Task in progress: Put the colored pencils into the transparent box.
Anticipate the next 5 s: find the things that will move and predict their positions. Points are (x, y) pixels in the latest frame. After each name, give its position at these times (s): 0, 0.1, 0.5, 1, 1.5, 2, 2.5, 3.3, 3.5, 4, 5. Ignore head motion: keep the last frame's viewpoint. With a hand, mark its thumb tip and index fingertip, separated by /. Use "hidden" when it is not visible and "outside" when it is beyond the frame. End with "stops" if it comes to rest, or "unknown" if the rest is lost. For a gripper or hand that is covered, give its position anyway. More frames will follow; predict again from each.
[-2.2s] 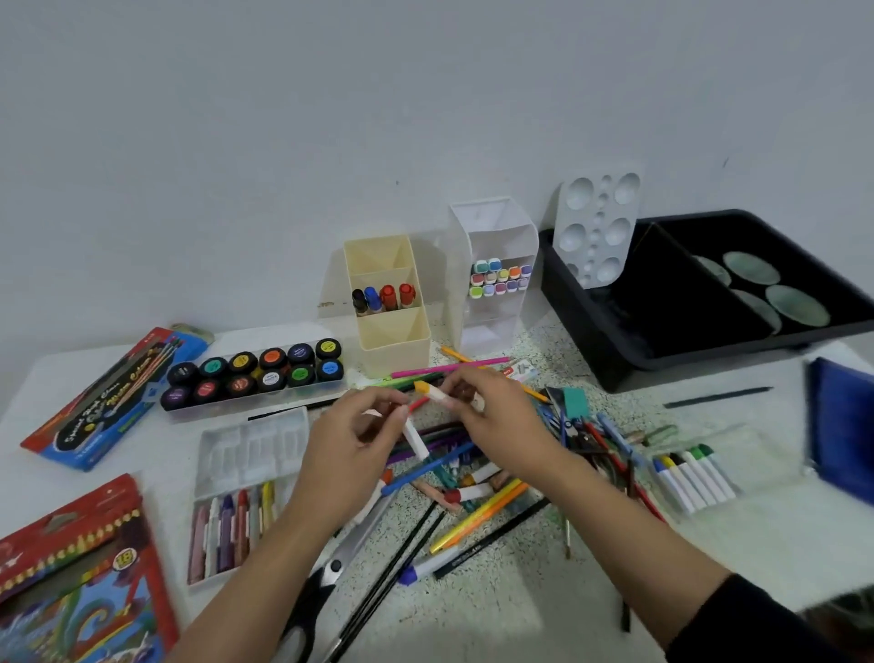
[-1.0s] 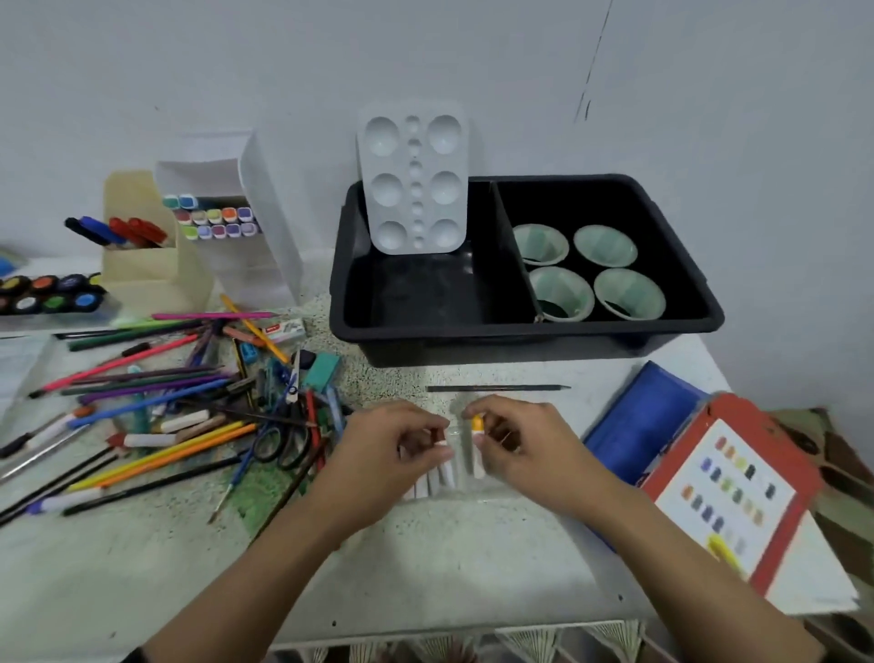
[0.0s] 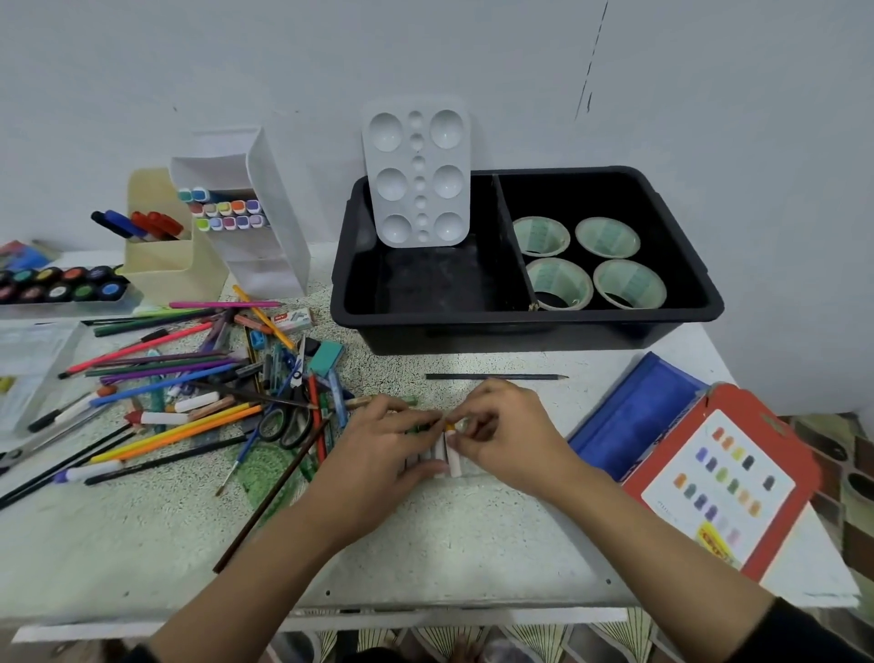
blue crayon: (337, 399) (337, 399) (328, 396) (314, 391) (299, 385) (101, 426) outside outside outside outside (7, 399)
green crayon: (403, 401) (403, 401) (403, 401) (389, 403) (368, 385) (181, 398) (34, 384) (23, 412) (14, 408) (25, 400) (23, 400)
left hand: (446, 463)/(444, 430) (450, 466)/(443, 437) (393, 411)/(401, 392) (349, 407)/(357, 375) (295, 376)/(296, 346) (103, 405)/(101, 370) outside outside/(9, 376) outside/(11, 388) outside/(19, 381) outside/(24, 380)
right hand: (451, 438)/(443, 421) (450, 438)/(443, 424) (437, 415)/(435, 415) (396, 397)/(391, 400) (352, 384)/(350, 385) (160, 391)/(164, 381) (9, 373)/(21, 362) outside/(14, 375) outside/(5, 374) outside/(9, 379) (25, 368)/(29, 368)

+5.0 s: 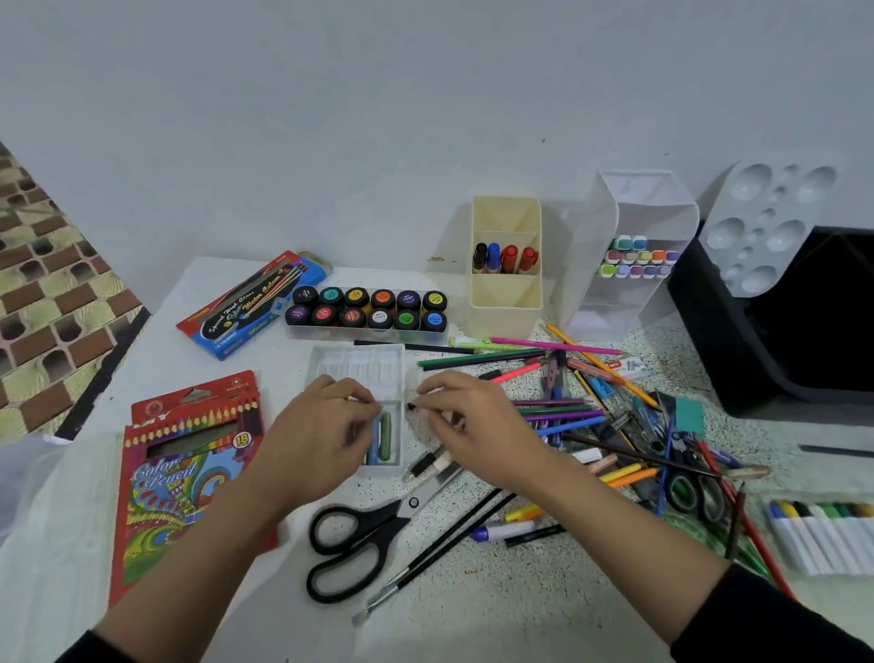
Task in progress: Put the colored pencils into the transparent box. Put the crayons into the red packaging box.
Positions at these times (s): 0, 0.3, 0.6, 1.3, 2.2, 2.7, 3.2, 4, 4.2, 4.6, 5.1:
red colored pencil box: (188, 485) (188, 485) (204, 481) (205, 484) (355, 438) stops
maroon colored pencil: (546, 402) (464, 406) (463, 405) (434, 385) (478, 396) (472, 395) (441, 398) (428, 379) (416, 379) (419, 382) hidden
left hand: (368, 419)/(382, 414) (326, 386)/(335, 370) (236, 399)/(218, 385) (228, 412)/(211, 390) (449, 454)/(436, 427) (403, 398)/(397, 375) (408, 400)/(407, 380) (413, 400)/(410, 374) (419, 400)/(416, 372) (413, 400)/(411, 374) (412, 394)/(409, 371)
right hand: (424, 409)/(411, 406) (476, 416)/(465, 394) (469, 408)/(467, 402) (414, 385)/(405, 382) (494, 395)/(466, 378) (434, 397)/(419, 394) (459, 391)/(463, 385) (450, 371)/(444, 372) (425, 379)/(431, 376) (434, 375)/(435, 375) (425, 375)/(422, 375)

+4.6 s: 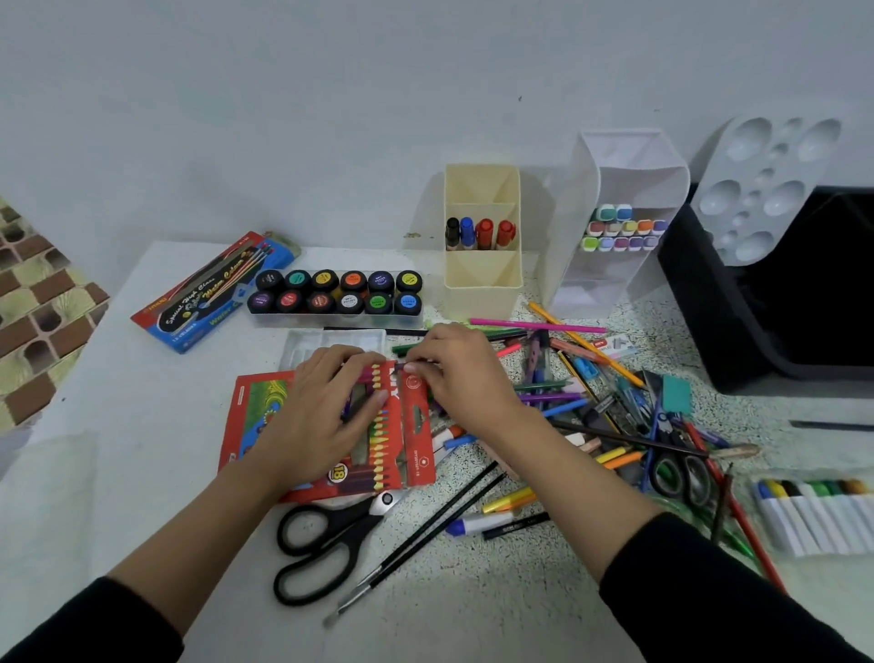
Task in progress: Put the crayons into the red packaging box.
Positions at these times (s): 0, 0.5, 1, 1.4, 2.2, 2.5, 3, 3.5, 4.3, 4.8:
green colored pencil: (542, 385) (542, 385) (469, 392) (440, 375) (420, 373) (415, 370) (402, 366) hidden hidden hidden
blue colored pencil: (549, 413) (549, 413) (549, 413) (549, 413) (549, 413) (549, 413) (549, 413) (477, 427) (404, 384) (422, 380)
left hand: (384, 390)/(382, 361) (382, 383)/(381, 358) (398, 397)/(406, 390) (391, 397)/(390, 384) (395, 385)/(395, 376) (395, 386)/(395, 378) (397, 385)/(399, 378) (414, 421)/(415, 422) (402, 413)/(392, 413) (404, 488)/(415, 410)
right hand: (407, 362)/(409, 361) (397, 362)/(395, 362) (495, 386)/(490, 386) (473, 365)/(462, 364) (442, 364)/(434, 363) (416, 368)/(417, 357) (407, 360)/(411, 367) (477, 423)/(473, 424) (410, 398)/(395, 389) (444, 367)/(429, 368)

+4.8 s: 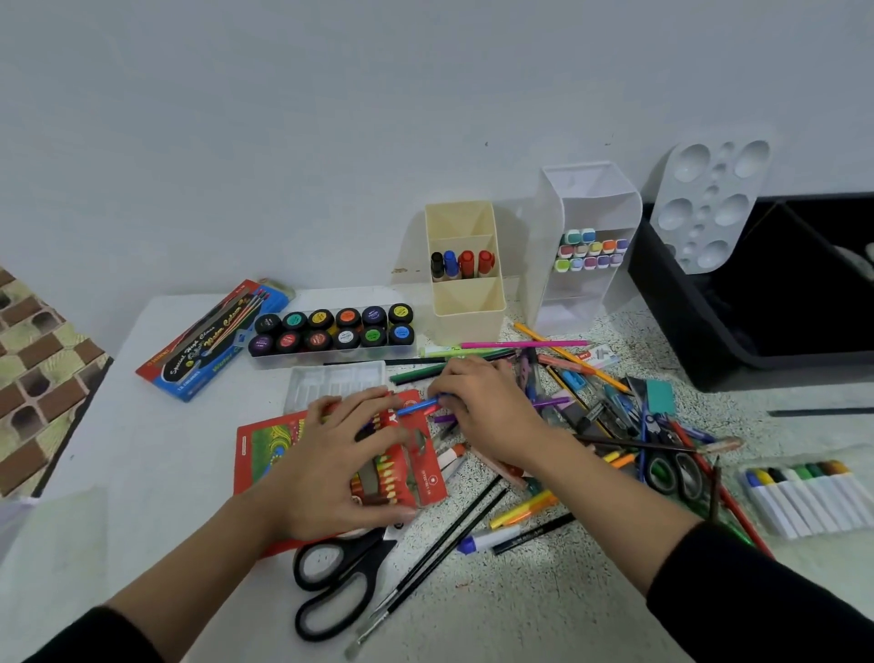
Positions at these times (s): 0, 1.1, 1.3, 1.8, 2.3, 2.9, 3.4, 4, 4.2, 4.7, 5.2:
red colored pencil box: (339, 469) (354, 470) (353, 468) (352, 471) (352, 468) stops
purple colored pencil: (535, 403) (535, 403) (535, 403) (487, 398) (479, 396) (465, 389) (453, 384) (459, 388) (456, 387) (448, 385) (436, 403)
left hand: (414, 510)/(417, 434) (422, 521)/(424, 427) (422, 525)/(425, 426) (423, 531)/(425, 434) (424, 515)/(419, 422) stops
right hand: (441, 391)/(427, 393) (409, 410)/(413, 407) (418, 404)/(427, 400) (498, 404)/(496, 410) (486, 394)/(476, 389) (420, 411)/(401, 412) (453, 409)/(450, 390) (457, 408)/(454, 396) (467, 402)/(461, 394) (478, 382)/(472, 376) (444, 404)/(440, 397)

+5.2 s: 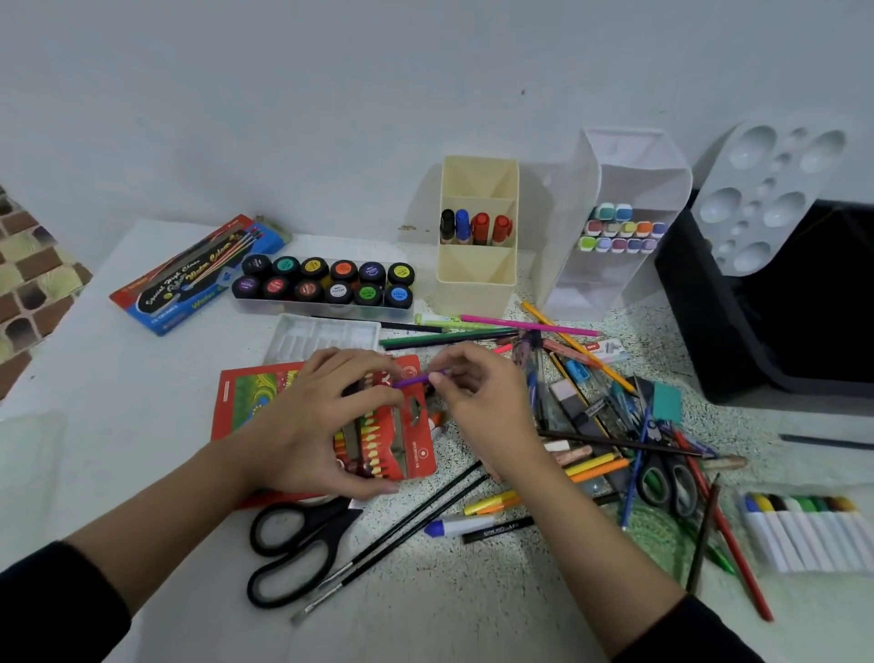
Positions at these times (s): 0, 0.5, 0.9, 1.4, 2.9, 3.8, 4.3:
neon coral colored pencil: (503, 349) (503, 349) (442, 374) (456, 362) (395, 365) hidden hidden
dark green colored pencil: (445, 339) (445, 339) (445, 339) (445, 339) (445, 339) (445, 339) (417, 348)
right hand: (433, 378)/(430, 369) (410, 389)/(412, 383) (445, 358)/(442, 359) (492, 356)/(476, 351) (412, 380)/(397, 385) (452, 326)/(442, 321) (443, 342)/(438, 347)

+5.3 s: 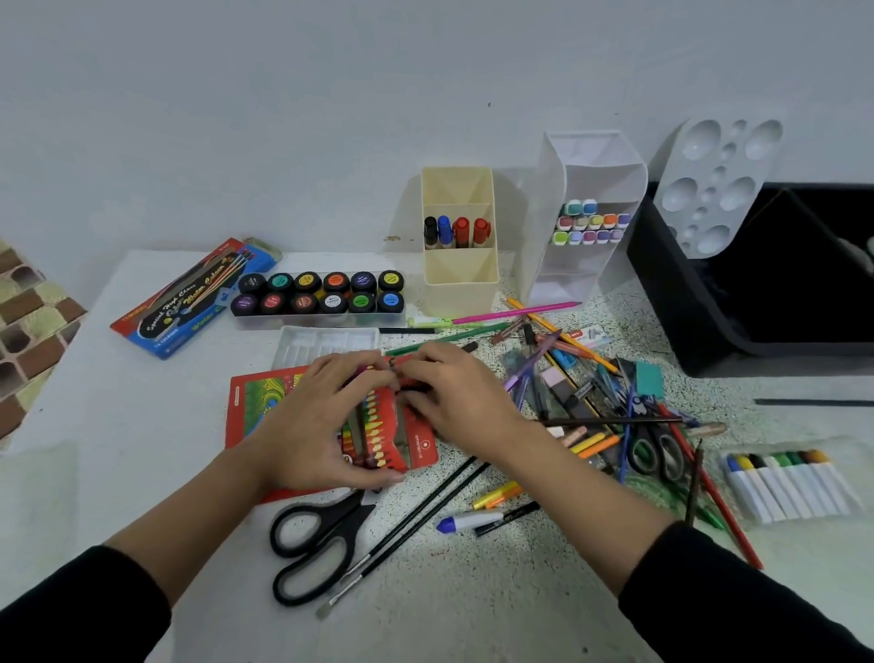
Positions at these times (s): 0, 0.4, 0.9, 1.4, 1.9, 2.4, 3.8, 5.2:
green colored pencil: (448, 339) (448, 339) (448, 339) (448, 339) (430, 331) (445, 331) (432, 382) hidden
pink colored pencil: (516, 312) (516, 312) (516, 312) (516, 312) (516, 312) (516, 312) (516, 312) (489, 359)
left hand: (400, 479)/(398, 381) (399, 480)/(403, 393) (404, 479)/(400, 390) (406, 479)/(401, 396) (405, 478)/(407, 396) (404, 481)/(402, 389) (404, 478)/(404, 393) (413, 475)/(408, 393)
right hand: (402, 390)/(396, 375) (439, 380)/(429, 377) (436, 377)/(434, 375) (414, 378)/(408, 379) (445, 342)/(435, 335) (483, 347)/(465, 336) (441, 386)/(442, 379) (463, 389)/(445, 386)

